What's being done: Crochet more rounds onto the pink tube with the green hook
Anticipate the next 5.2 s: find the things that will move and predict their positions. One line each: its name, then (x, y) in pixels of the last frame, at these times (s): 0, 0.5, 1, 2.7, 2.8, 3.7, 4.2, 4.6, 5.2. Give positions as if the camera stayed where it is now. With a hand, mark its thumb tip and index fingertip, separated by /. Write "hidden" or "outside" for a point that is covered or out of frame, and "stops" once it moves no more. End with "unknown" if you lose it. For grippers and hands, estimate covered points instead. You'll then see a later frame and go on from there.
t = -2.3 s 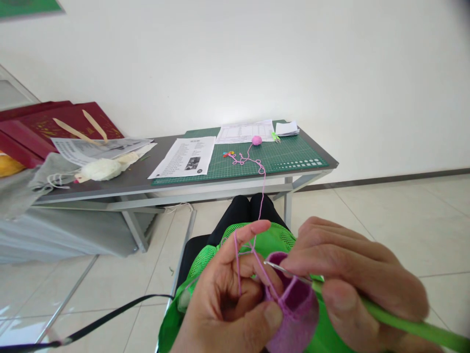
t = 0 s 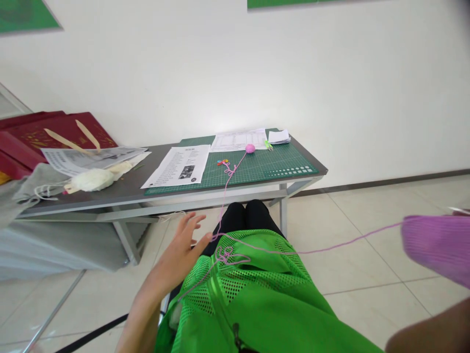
pink crocheted tube: hidden (291, 279) (276, 290) (253, 267) (252, 267) (246, 264) (260, 290) (266, 294) (246, 266)
green crochet hook: hidden (329, 242) (318, 261) (312, 305) (311, 306) (296, 305) (328, 294) (341, 316) (300, 312)
left hand: (213, 228)/(208, 217) (246, 241)/(255, 279) (224, 255)/(231, 231) unknown

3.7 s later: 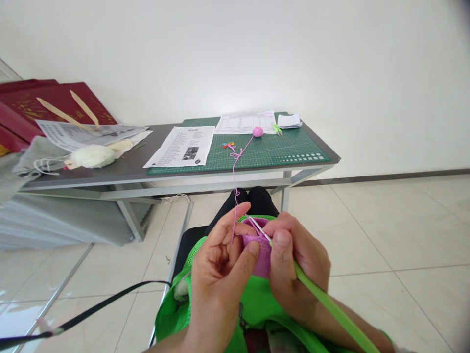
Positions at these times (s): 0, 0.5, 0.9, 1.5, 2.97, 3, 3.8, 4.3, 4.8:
pink crocheted tube: (258, 247) (278, 275) (283, 278) (259, 248) (254, 247) (254, 247) (269, 269) (277, 283) (271, 266)
green crochet hook: (316, 291) (366, 285) (379, 309) (322, 299) (300, 291) (301, 291) (355, 300) (341, 296) (325, 290)
left hand: (261, 238)/(248, 209) (276, 260)/(268, 220) (287, 270)/(281, 231) (264, 249)/(256, 213) (260, 238)/(242, 204) (260, 239)/(243, 205) (268, 245)/(258, 208) (277, 263)/(273, 220) (277, 245)/(264, 209)
right hand: (277, 229)/(264, 249) (292, 261)/(282, 279) (314, 277)/(297, 291) (269, 243)/(272, 272) (276, 258)/(264, 262) (273, 262)/(264, 263) (298, 253)/(313, 295) (288, 253)/(290, 277) (273, 235)/(299, 282)

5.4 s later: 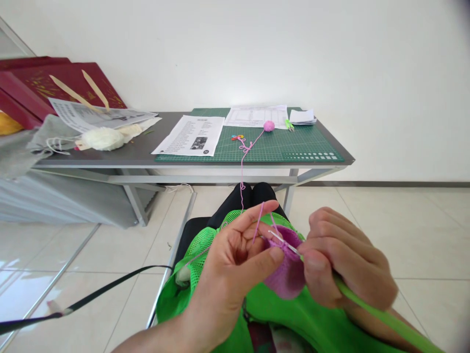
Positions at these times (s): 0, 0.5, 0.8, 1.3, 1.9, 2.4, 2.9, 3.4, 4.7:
pink crocheted tube: (285, 265) (269, 240) (273, 247) (293, 289) (301, 290) (286, 258) (282, 227) (301, 251) (294, 259)
green crochet hook: (349, 294) (329, 285) (328, 292) (382, 303) (375, 298) (368, 293) (347, 261) (347, 219) (354, 248)
left hand: (292, 244)/(278, 202) (283, 234)/(261, 193) (283, 237)/(270, 202) (292, 265)/(286, 215) (311, 273)/(301, 216) (278, 226)/(279, 204) (270, 220)/(273, 210) (263, 217)/(267, 208) (284, 240)/(250, 185)
right hand: (305, 244)/(308, 275) (285, 221)/(298, 266) (295, 247)/(285, 259) (324, 252)/(337, 295) (321, 249)/(327, 284) (318, 243)/(297, 255) (297, 211)/(289, 226) (303, 194)/(299, 233) (286, 214)/(306, 254)

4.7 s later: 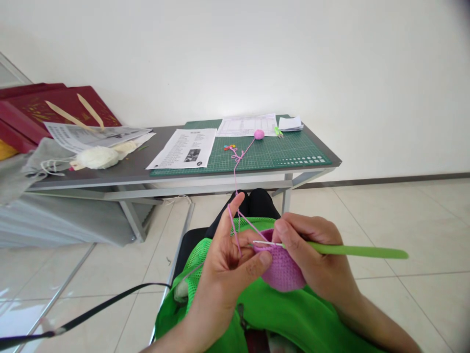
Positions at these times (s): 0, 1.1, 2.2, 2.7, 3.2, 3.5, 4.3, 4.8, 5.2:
pink crocheted tube: (281, 265) (299, 292) (281, 294) (273, 296) (277, 295) (282, 296) (268, 283) (271, 288) (262, 281)
green crochet hook: (333, 250) (344, 244) (367, 307) (369, 329) (353, 305) (348, 289) (329, 272) (353, 307) (343, 297)
left hand: (271, 247)/(239, 195) (282, 267)/(254, 202) (250, 273)/(196, 222) unknown
right hand: (271, 221)/(293, 259) (274, 234)/(307, 281) (309, 330)/(316, 324) (306, 305)/(302, 304) (307, 309)/(311, 302) (301, 302)/(309, 298) (284, 294)/(291, 292) (299, 297)/(297, 293) (296, 266)/(276, 247)

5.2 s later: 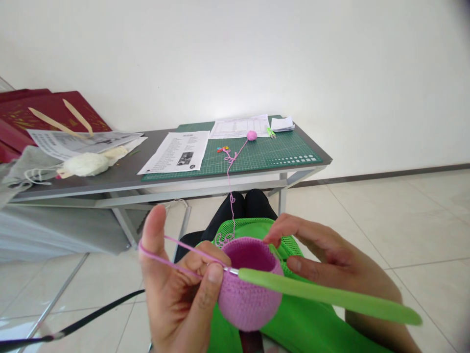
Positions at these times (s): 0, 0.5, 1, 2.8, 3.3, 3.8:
pink crocheted tube: (250, 284) (248, 288) (253, 287) (218, 245) (215, 246) (217, 254)
green crochet hook: (327, 295) (311, 275) (301, 261) (213, 186) (209, 187) (208, 186)
left hand: (212, 252)/(154, 208) (222, 241)/(183, 193) (227, 239)/(197, 192) (203, 225)/(214, 204) (199, 224)/(206, 201) (204, 227)/(210, 205)
right hand: (285, 266)/(265, 249) (281, 272)/(273, 264) (284, 269)/(286, 267) unknown

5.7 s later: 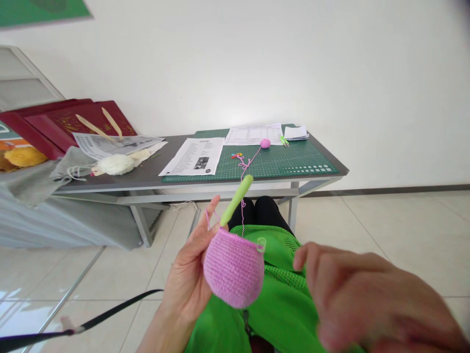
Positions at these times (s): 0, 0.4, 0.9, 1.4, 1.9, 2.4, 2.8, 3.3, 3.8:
pink crocheted tube: (234, 268) (238, 273) (242, 281) (243, 280) (254, 290) (256, 297) (264, 297) (268, 305) (264, 305)
green crochet hook: (236, 202) (271, 234) (285, 259) (287, 261) (314, 288) (318, 307) (324, 307) (326, 304) (315, 300)
left hand: (219, 230)/(216, 199) (221, 230)/(189, 191) (220, 236)/(187, 191) (221, 240)/(184, 192) (240, 254)/(203, 205) (243, 264)/(214, 199) (249, 272)/(216, 199) (259, 283)/(226, 202) (256, 292)/(225, 205)
right hand: outside (252, 281)/(248, 267) (263, 314)/(268, 288) (277, 264)/(270, 260) (251, 272)/(261, 280) (263, 258)/(256, 283) (272, 253)/(269, 281) (271, 274)/(272, 297) (266, 275)/(271, 303)

